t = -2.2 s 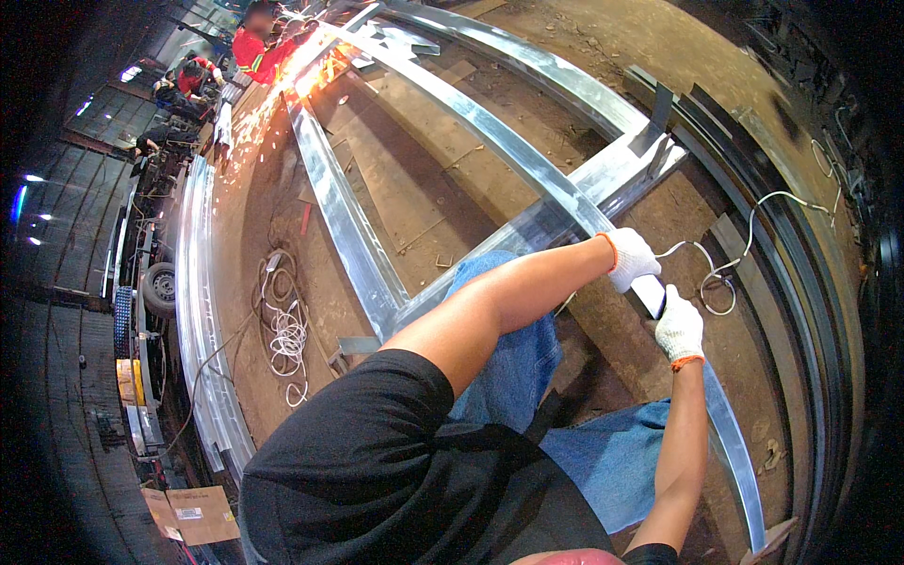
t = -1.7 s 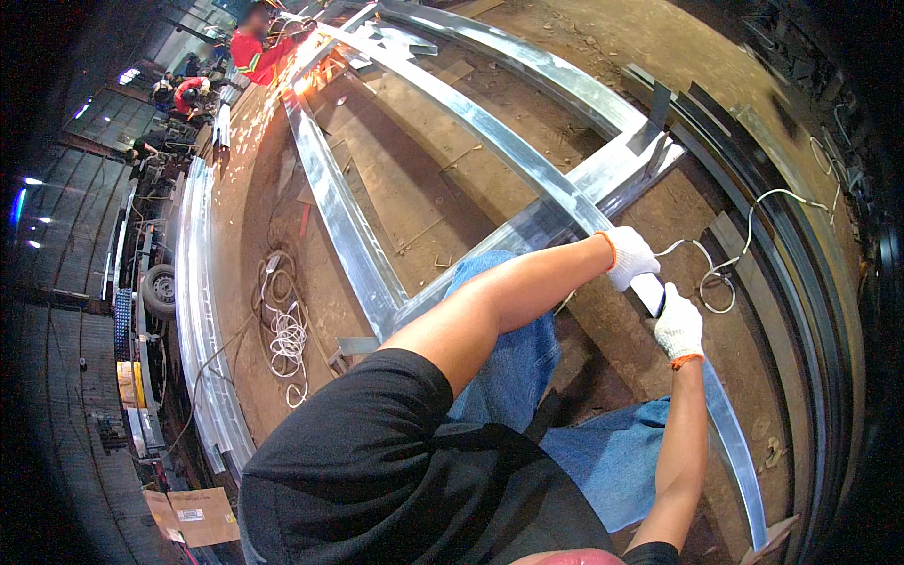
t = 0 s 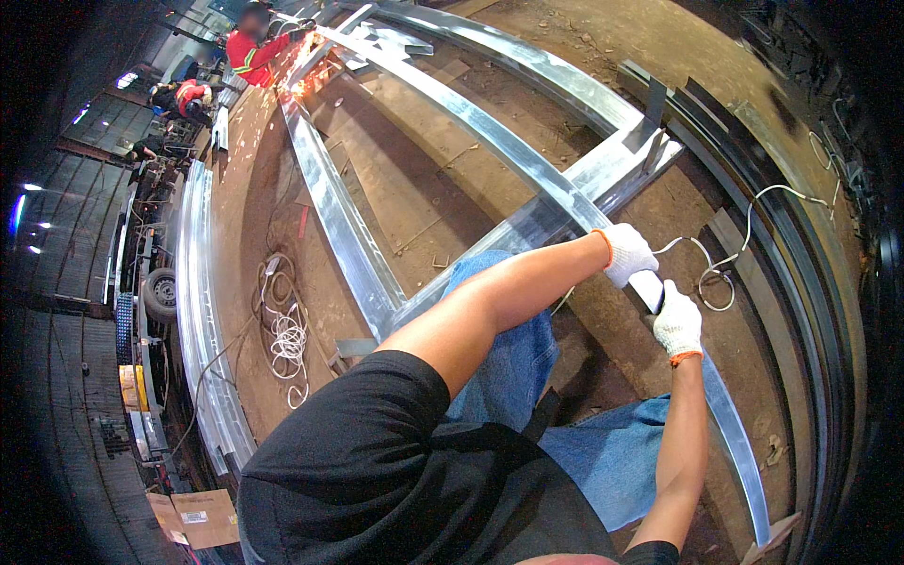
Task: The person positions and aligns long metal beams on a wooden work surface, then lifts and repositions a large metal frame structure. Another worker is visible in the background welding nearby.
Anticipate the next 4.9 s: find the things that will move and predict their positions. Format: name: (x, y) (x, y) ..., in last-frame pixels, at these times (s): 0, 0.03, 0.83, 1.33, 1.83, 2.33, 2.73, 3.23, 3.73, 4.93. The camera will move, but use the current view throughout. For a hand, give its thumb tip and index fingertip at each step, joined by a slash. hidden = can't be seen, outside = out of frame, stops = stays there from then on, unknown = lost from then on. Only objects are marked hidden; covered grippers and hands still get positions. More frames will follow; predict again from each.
long galvanized steel beam: (540, 169) (539, 170) (540, 166) (539, 165) (532, 154) (522, 147) (509, 146) (508, 150) (526, 155) (521, 142)
right hand: (647, 316)/(666, 289) (647, 316)/(666, 289) (643, 317)/(665, 286) (643, 316)/(666, 286) (649, 315)/(668, 289) (661, 312)/(672, 294) (663, 281)/(654, 278) (644, 278)/(632, 283) (654, 275)/(638, 280) (663, 295)/(646, 298)

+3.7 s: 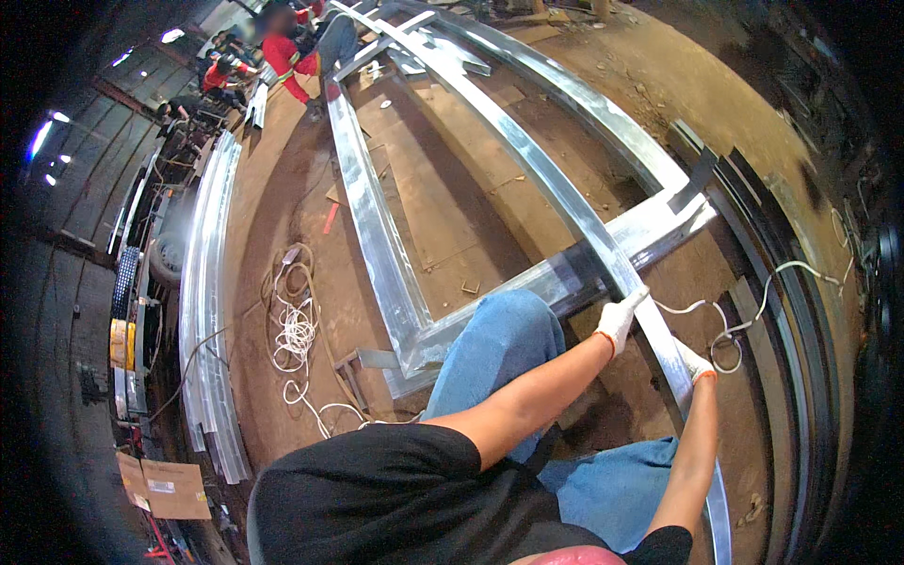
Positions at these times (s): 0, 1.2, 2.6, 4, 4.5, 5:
long galvanized steel beam: (561, 195) (555, 181) (619, 187) (560, 89) (537, 65) (537, 65)
left hand: (641, 282)/(634, 292) (644, 291)/(642, 298) (673, 268)/(683, 275) (404, 234)/(382, 249) (296, 532)/(288, 546) (191, 439)/(214, 448)
right hand: (670, 329)/(653, 332) (674, 348)/(657, 350) (696, 355)/(729, 308) (691, 320)/(723, 286) (647, 421)/(681, 398) (612, 281)/(636, 281)

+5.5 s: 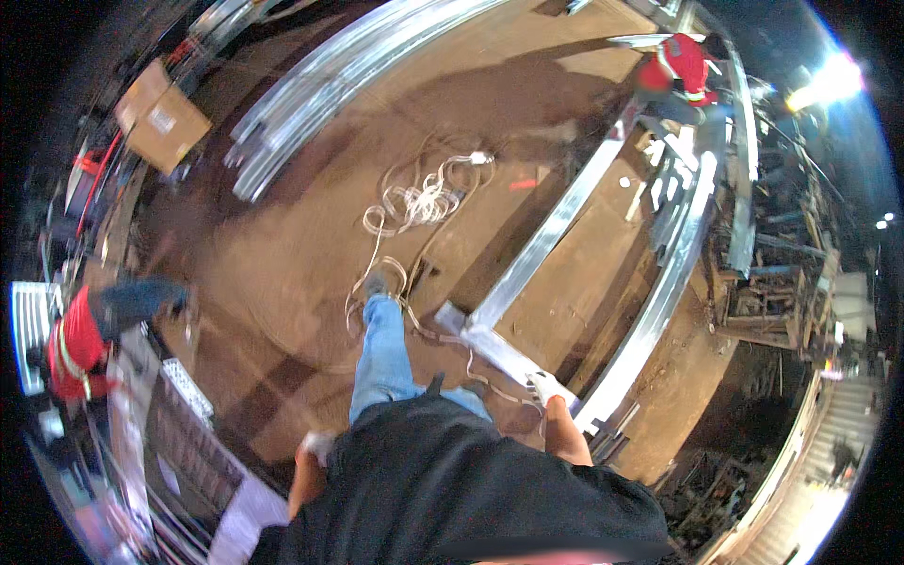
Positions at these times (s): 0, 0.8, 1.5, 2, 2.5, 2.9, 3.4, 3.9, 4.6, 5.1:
long galvanized steel beam: (638, 40) (638, 40) (638, 40) (638, 40) (638, 40) (638, 40) (638, 40) (638, 40) (638, 40) (661, 56)
left hand: (334, 433)/(330, 440) (414, 128)/(410, 133) (452, 36)/(445, 44) outside outside outside (677, 7)/(675, 8) (697, 45)/(696, 45) (692, 56)/(694, 60) (687, 58)/(687, 60)
right hand: (529, 381)/(530, 383) (553, 291)/(553, 299) (608, 29)/(610, 32) (584, 68)/(583, 75) outside/(657, 2) (639, 19)/(637, 22) (637, 22)/(635, 27) outside (645, 10)/(638, 7) (651, 51)/(644, 52)

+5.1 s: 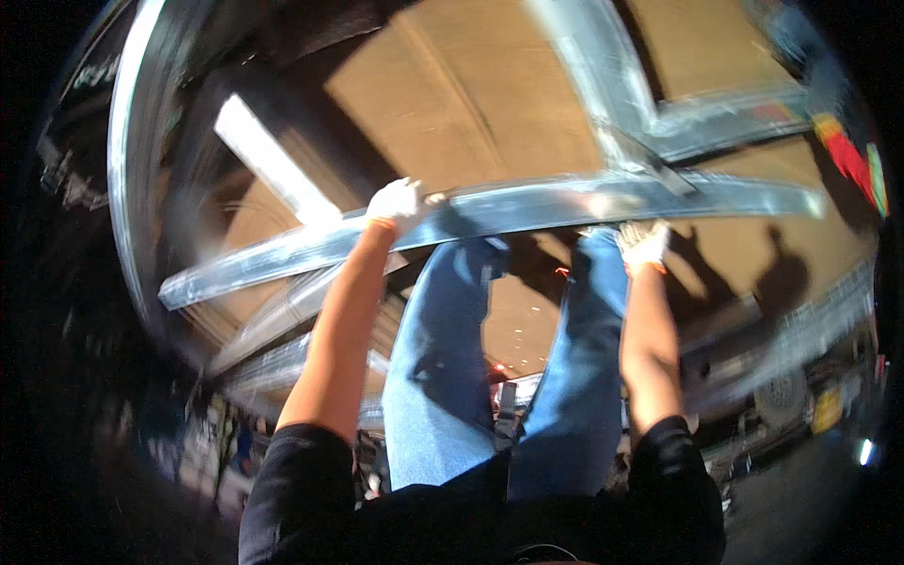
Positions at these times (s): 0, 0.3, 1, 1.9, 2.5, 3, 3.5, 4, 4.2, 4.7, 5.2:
long galvanized steel beam: (494, 209) (479, 211) (589, 255) (824, 399) hidden hidden hidden hidden hidden hidden hidden
left hand: (438, 197)/(420, 193) (444, 208)/(424, 201) (442, 318)/(411, 280) unknown
right hand: (663, 216)/(641, 215) (664, 192)/(644, 179) (739, 316)/(727, 272) unknown

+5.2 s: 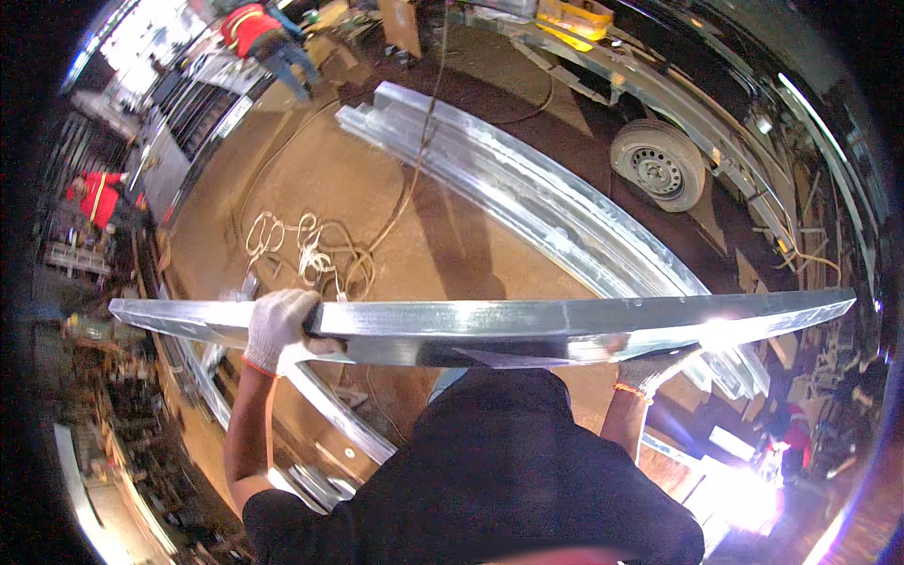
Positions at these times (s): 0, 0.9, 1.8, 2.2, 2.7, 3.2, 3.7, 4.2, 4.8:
long galvanized steel beam: (480, 332) (426, 201) (456, 190) (473, 192) (407, 149) (395, 141) (416, 146) (417, 143) (383, 131)
left hand: (344, 350)/(315, 303) (367, 179)/(355, 172) (413, 152)/(398, 157) (423, 153)/(411, 155) (461, 153)/(450, 158) (345, 115)/(346, 110) (347, 109)/(351, 108) (386, 116)/(387, 119) (281, 77)/(285, 84)
right hand: (703, 339)/(684, 304) (578, 259)/(569, 249) (544, 229)/(538, 236) (547, 228)/(539, 235) (457, 168)/(458, 169) (460, 175)/(462, 182) (454, 173)/(456, 178) (377, 139)/(388, 145) (400, 127)/(407, 133)

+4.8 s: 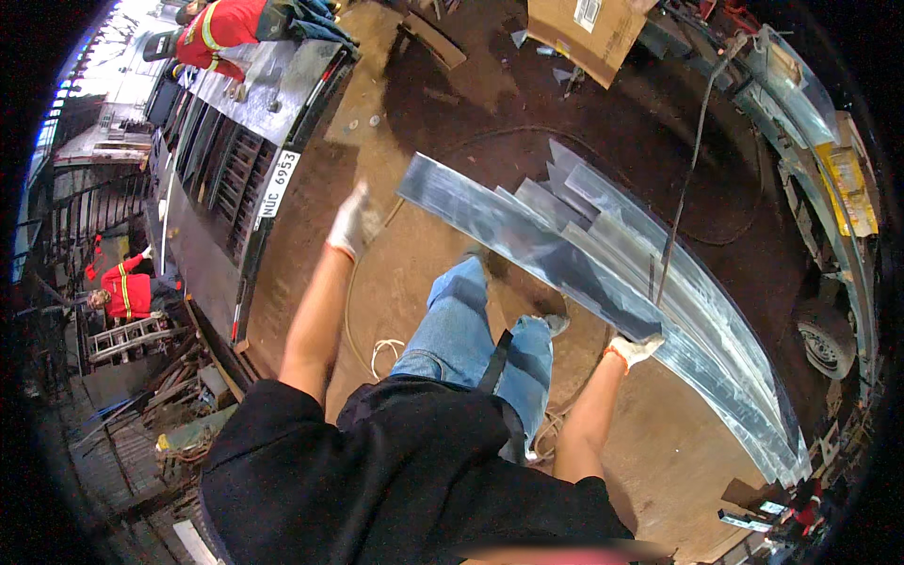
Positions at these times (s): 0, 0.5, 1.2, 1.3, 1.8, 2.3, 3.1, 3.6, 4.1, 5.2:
long galvanized steel beam: (621, 304) (619, 262) (664, 225) (664, 217) (681, 233) (660, 215) (654, 204) (646, 193) (660, 225) (619, 297)
welding electrode holder with cable: (734, 47) (734, 47) (734, 47) (734, 47) (732, 64) (732, 39) (750, 31) outside (364, 82) (423, 122)
left hand: (375, 188)/(386, 193) (474, 188)/(477, 188) (538, 5)/(535, 12) (617, 24)/(615, 31) (733, 91)/(725, 86) (741, 72)/(738, 77) (758, 70)/(748, 72) (563, 43)/(567, 44) (382, 122)/(383, 120) (411, 157)/(413, 158)
right hand: (666, 338)/(660, 320) (588, 252)/(581, 239) (588, 173)/(582, 162) (593, 174)/(591, 163) (583, 171)/(577, 171) (584, 170)/(580, 171) (592, 163)/(586, 162) (594, 164)/(589, 156) (594, 160)/(588, 156) (608, 269)/(604, 274)

